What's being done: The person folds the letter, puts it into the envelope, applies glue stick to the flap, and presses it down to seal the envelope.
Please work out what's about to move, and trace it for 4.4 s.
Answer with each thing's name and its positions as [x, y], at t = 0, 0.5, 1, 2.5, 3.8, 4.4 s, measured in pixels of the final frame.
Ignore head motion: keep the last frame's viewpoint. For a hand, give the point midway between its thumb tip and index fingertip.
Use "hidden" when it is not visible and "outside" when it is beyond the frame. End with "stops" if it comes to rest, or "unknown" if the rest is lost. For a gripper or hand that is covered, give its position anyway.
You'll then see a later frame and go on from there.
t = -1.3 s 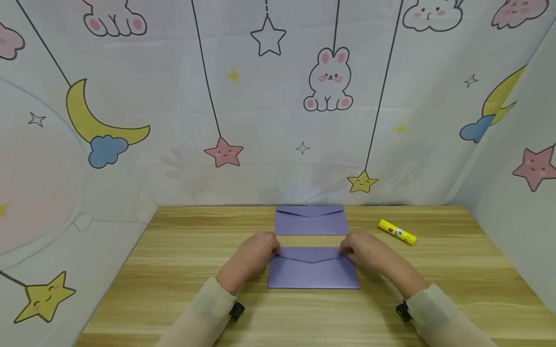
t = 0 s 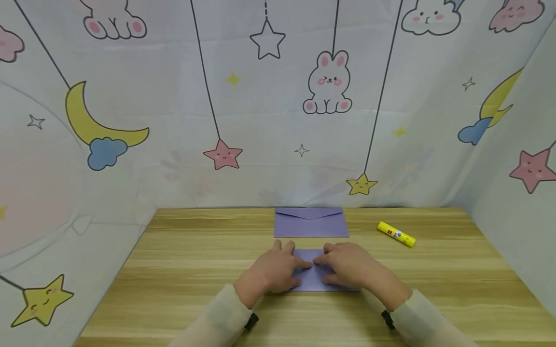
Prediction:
purple envelope: [313, 271] [313, 271] [312, 270] [312, 270] [314, 257] [314, 256]
left hand: [302, 271] [303, 272] [289, 270] [290, 271] [282, 261] [281, 259]
right hand: [313, 271] [315, 271] [323, 273] [323, 273] [337, 262] [337, 259]

